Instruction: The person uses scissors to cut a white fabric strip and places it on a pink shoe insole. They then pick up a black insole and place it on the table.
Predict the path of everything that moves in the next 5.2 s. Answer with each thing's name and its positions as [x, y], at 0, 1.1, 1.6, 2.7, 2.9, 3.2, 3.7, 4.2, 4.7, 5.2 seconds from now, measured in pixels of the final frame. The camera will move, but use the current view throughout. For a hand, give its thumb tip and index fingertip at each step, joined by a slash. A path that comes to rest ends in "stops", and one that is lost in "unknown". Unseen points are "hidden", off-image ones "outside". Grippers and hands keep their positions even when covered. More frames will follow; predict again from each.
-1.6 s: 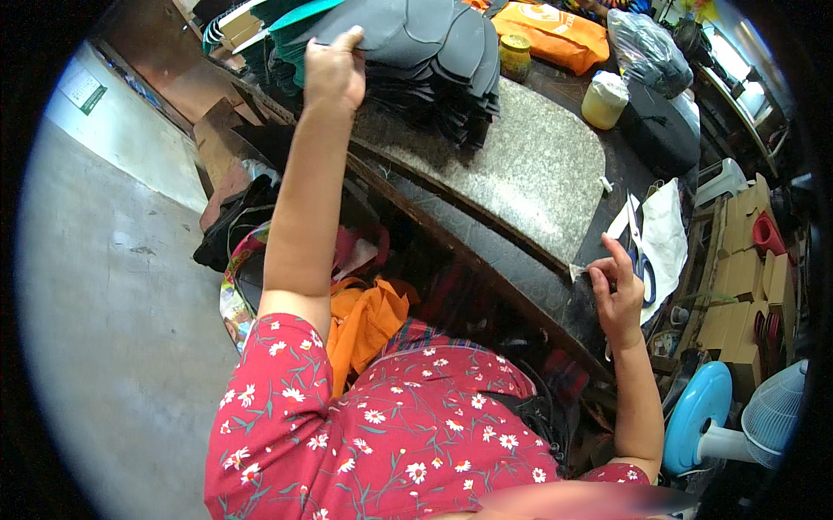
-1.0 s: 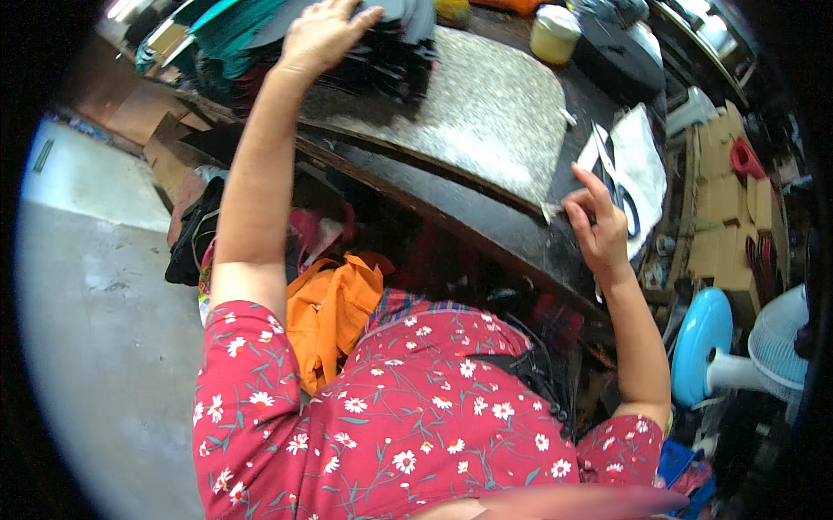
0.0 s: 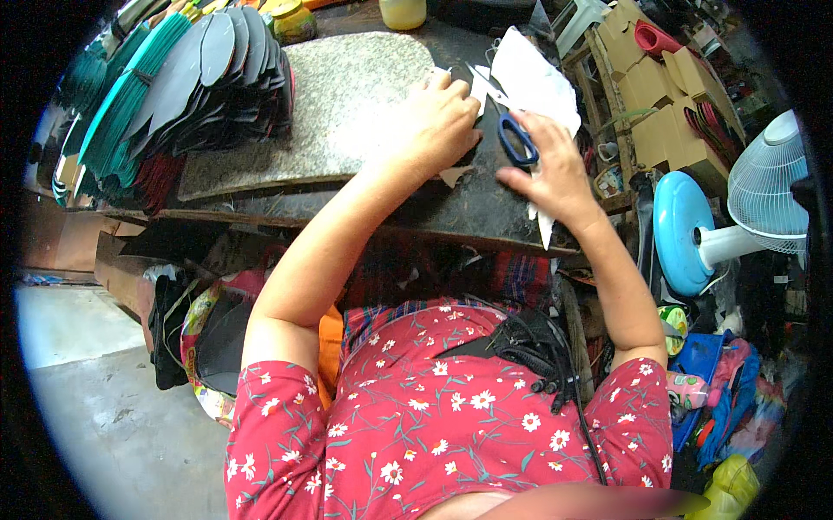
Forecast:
blue-handled scissors: [505, 114] [477, 134] stops
white fabric strip: [479, 88] [407, 102] [411, 108] [465, 46] [488, 31] [478, 58] stops
small rolled white scrap: [435, 73] [435, 73] [435, 73] [435, 73] [435, 73] [435, 73] [447, 116] hidden hidden hidden
crumpled white scrap: [454, 174] [454, 174] [454, 174] [454, 174] [454, 174] [454, 174] [454, 174] [444, 187] [532, 203] [553, 180]
left hand: [476, 131]/[469, 107] [390, 95]/[407, 102] [396, 94]/[399, 97] [388, 99]/[390, 82] [395, 102]/[395, 80] [392, 101]/[396, 86] [384, 93]/[391, 86] [386, 90]/[392, 85] [366, 85]/[375, 75] [398, 276]/[401, 259]
right hand: [509, 163]/[522, 108] [418, 109]/[413, 80] [419, 108]/[423, 110] [505, 29]/[499, 39] [504, 26]/[510, 28] [492, 37]/[484, 6] [460, 124]/[455, 114] [461, 190]/[467, 177] [552, 199]/[548, 185] [556, 177]/[542, 168]

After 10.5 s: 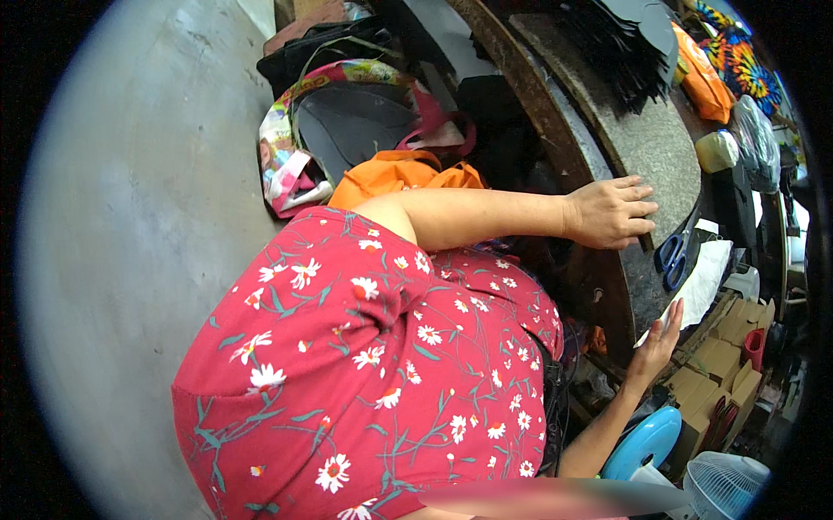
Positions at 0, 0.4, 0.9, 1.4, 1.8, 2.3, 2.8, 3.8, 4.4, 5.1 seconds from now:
bunch of black insoles: [643, 15] [643, 15] [643, 15] [643, 15] [643, 15] [643, 15] [638, 1] [648, 1] [664, 209] [663, 207]
left hand: [630, 244]/[648, 229] [530, 235]/[550, 225] [500, 253]/[497, 241] [498, 252]/[492, 241] [497, 255]/[488, 245] [642, 33]/[652, 2] [637, 19]/[636, 5] outside [624, 241]/[660, 202] [614, 17]/[618, 7]
right hand: [661, 319]/[681, 301] [661, 321]/[673, 301] [649, 317]/[660, 304] stops

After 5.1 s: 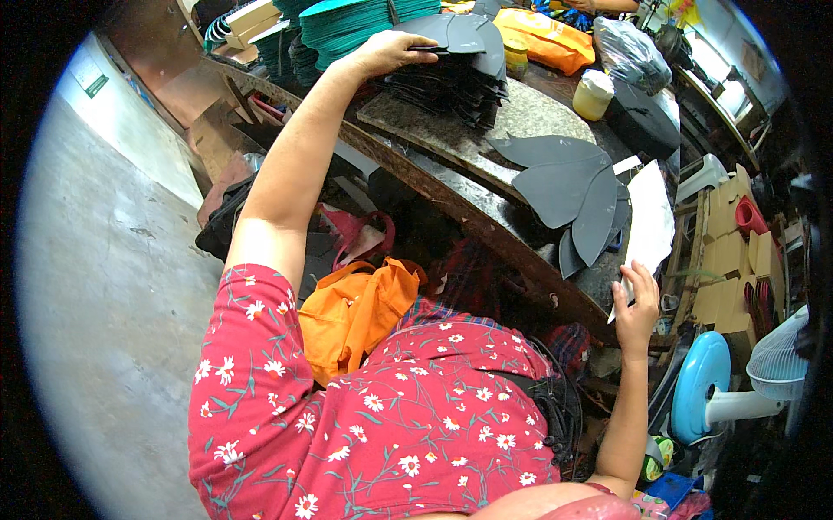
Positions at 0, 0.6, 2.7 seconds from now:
bunch of black insoles: [449, 35] [458, 38] [577, 191]

